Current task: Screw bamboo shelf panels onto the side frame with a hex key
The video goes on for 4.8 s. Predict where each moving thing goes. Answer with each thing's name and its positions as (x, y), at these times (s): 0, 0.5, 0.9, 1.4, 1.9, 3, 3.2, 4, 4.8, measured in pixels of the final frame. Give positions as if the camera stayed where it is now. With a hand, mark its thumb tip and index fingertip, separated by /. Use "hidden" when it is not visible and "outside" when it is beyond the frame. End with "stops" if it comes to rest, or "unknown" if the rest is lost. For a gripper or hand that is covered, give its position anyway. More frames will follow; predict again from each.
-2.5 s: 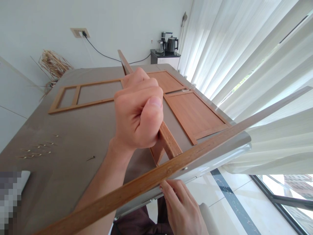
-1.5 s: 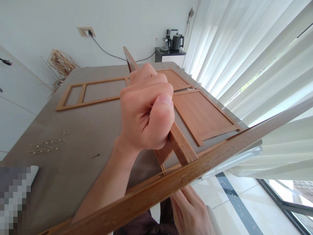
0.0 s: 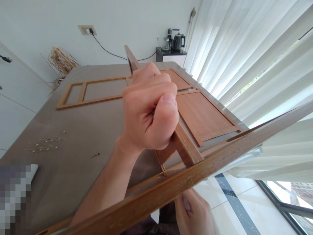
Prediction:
long bamboo side frame: (188, 178) (190, 174) (190, 173) (189, 174) (188, 178) (188, 171) (189, 173) (189, 172) (187, 169)
left hand: (168, 95)/(160, 121) (176, 96)/(155, 119) (176, 97)/(153, 119) (169, 93)/(157, 120) (170, 93)/(157, 122) (171, 95)/(158, 121) (171, 94)/(161, 120) (173, 93)/(158, 118) (175, 95)/(158, 120)

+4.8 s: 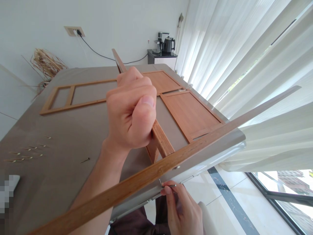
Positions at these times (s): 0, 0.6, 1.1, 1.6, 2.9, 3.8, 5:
small metal hex key: (169, 186) (163, 184) (165, 180) (167, 182) (169, 183) (164, 180) (175, 187)
right hand: (170, 188)/(164, 188) (164, 187)/(160, 186) (169, 177)/(161, 183) (167, 178)/(163, 185) (165, 185)/(161, 185) (167, 177)/(163, 182) (167, 190)/(163, 188)

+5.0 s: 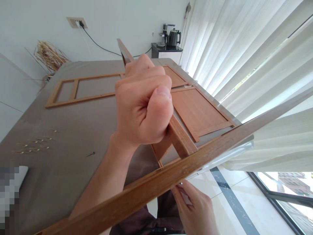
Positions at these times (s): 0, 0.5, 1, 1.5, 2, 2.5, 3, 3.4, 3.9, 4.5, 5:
bamboo shelf panel: (151, 108) (146, 111) (145, 111) (145, 112) (142, 112) (141, 114) (143, 112) (149, 107) (151, 106) (150, 106) (144, 108)
long bamboo side frame: (184, 168) (180, 173) (180, 172) (180, 172) (177, 175) (177, 177) (178, 174) (183, 170) (183, 168) (184, 167) (181, 171)
left hand: (163, 87)/(154, 116) (166, 86)/(149, 113) (161, 92)/(147, 113) (172, 85)/(156, 111) (175, 76)/(153, 111) (170, 83)/(148, 112) (162, 91)/(147, 113) (163, 86)/(154, 116) (163, 89)/(151, 114) (163, 88)/(153, 116) (162, 91)/(148, 112)
right hand: (173, 186)/(168, 184) (174, 183)/(168, 182) (170, 184)/(168, 186) (168, 187)/(165, 193) (170, 194)/(161, 188) (170, 189)/(162, 191) (168, 178)/(168, 190) (168, 174)/(166, 186) (170, 181)/(168, 189) (169, 185)/(166, 192) (170, 181)/(168, 193)

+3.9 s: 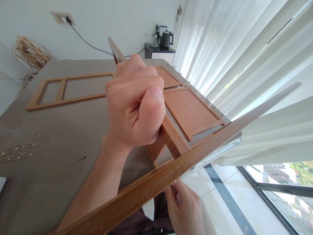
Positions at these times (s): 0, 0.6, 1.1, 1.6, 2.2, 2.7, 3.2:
bamboo shelf panel: (144, 108) (143, 108) (137, 110) (131, 114) (135, 113) (134, 109) (142, 108)
long bamboo side frame: (177, 168) (178, 167) (175, 171) (168, 175) (172, 172) (171, 170) (177, 163)
small metal hex key: (174, 182) hidden hidden hidden hidden hidden (165, 177)
left hand: (156, 91)/(144, 116) (156, 89)/(147, 117) (155, 92)/(141, 114) (162, 83)/(142, 113) (165, 84)/(149, 111) (162, 82)/(139, 112) (160, 90)/(145, 115)
right hand: (166, 181)/(164, 189) (165, 185)/(162, 193) (165, 181)/(164, 193) (165, 183)/(164, 190) (162, 181)/(165, 196) (161, 176)/(161, 191) (164, 174)/(161, 189)

